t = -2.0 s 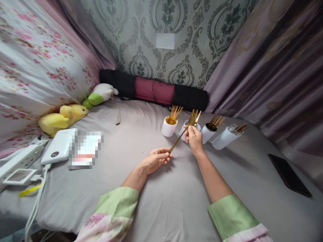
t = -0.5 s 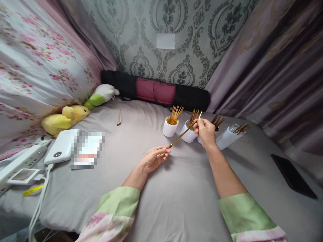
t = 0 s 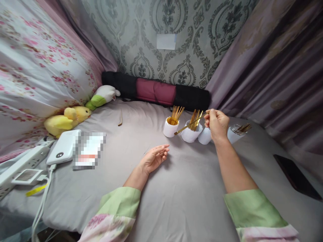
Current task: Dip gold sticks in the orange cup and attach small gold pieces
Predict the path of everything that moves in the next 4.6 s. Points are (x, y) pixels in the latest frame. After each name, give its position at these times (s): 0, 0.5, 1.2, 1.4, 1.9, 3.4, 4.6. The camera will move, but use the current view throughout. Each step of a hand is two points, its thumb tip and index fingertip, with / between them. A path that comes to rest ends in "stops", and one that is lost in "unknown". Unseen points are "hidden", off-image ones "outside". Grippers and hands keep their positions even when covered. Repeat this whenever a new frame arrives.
gold stick: (190, 124) (194, 114) (186, 114) (183, 116) (180, 118) (178, 120) hidden
right hand: (211, 108)/(207, 113) (215, 99)/(209, 104) (201, 100)/(197, 103) (197, 102)/(193, 105) (190, 106)/(186, 109) (184, 112)/(182, 113) (189, 120)/(186, 120)

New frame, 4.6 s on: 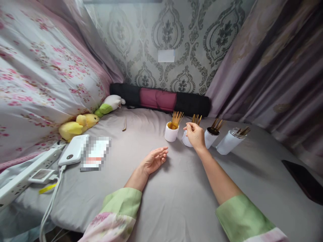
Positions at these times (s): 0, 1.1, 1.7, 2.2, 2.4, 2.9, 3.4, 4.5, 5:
left hand: (164, 150)/(167, 148) (162, 148)/(164, 146) (162, 148)/(163, 145) (159, 146)/(159, 144) (154, 142)/(154, 140) (143, 134)/(142, 134) (138, 131)/(136, 130) (124, 128)/(124, 127) (125, 131)/(125, 129)
right hand: (188, 124)/(185, 124) (175, 142)/(172, 145) (173, 144)/(170, 148) stops

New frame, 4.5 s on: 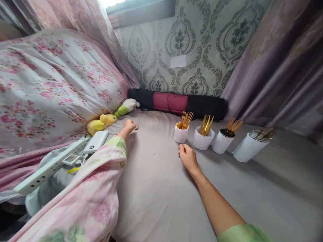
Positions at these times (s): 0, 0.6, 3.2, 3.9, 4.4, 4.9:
gold stick: (138, 125) (138, 124) (141, 123) (144, 123) (146, 126) (154, 130)
left hand: (136, 128)/(136, 126) (137, 130)/(137, 128) (142, 127)/(141, 126) (147, 128)/(147, 126) (149, 132)/(150, 129) (157, 138)/(158, 135)

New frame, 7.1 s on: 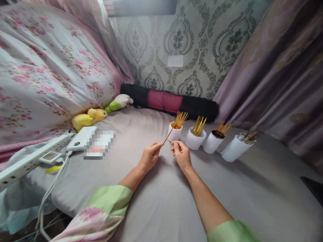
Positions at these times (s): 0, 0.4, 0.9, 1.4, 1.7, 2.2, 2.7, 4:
gold stick: (170, 133) (172, 143) (177, 141) (179, 141) stops
left hand: (161, 148)/(166, 145) (159, 150)/(166, 146) (158, 152)/(166, 148) (159, 151)/(165, 148) (160, 149)/(165, 147) (160, 150)/(164, 148) (162, 146)/(165, 148) (168, 155)/(170, 153)

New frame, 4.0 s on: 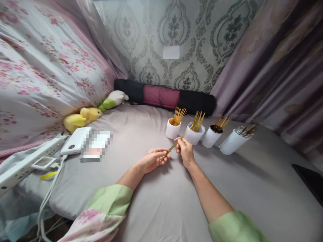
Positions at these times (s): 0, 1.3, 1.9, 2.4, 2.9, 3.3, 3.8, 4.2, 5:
gold stick: (179, 140) (181, 139) (181, 138) (182, 134) (189, 128) (192, 118) (186, 111) (180, 114) (176, 116)
left hand: (168, 153)/(170, 151) (168, 153)/(169, 151) (165, 151)/(167, 150) (163, 148)/(166, 147) (161, 146)/(165, 146) stops
right hand: (178, 139)/(176, 141) (194, 125)/(191, 128) (195, 123)/(192, 128) (200, 119)/(197, 124) (210, 112)/(207, 117) (215, 102)/(210, 108) (201, 94)/(197, 98) (189, 97)/(186, 102) (181, 106)/(178, 110)

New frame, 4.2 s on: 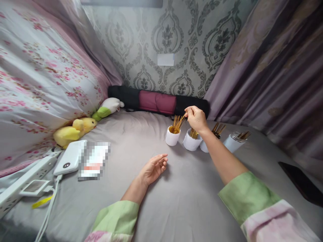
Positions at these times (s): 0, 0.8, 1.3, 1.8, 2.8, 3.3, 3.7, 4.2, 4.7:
tall white jar of sticks: (233, 143) (233, 143) (233, 143) (233, 143) (233, 143) (233, 143) (233, 143) (238, 148) (239, 146)
left hand: (164, 156)/(166, 155) (163, 156)/(166, 155) (164, 155)/(166, 155) (163, 156)/(166, 155) (165, 159)/(167, 156) (170, 165)/(171, 161) (199, 175)/(198, 173) (207, 177)/(208, 176) (200, 174)/(202, 172)
right hand: (188, 108)/(185, 112) (180, 115)/(177, 119) (180, 116)/(176, 118) (183, 115)/(180, 114) (205, 125)/(201, 125) (232, 136)/(227, 133) (235, 137)/(233, 132) (239, 141)/(236, 137) (239, 139)/(238, 141)

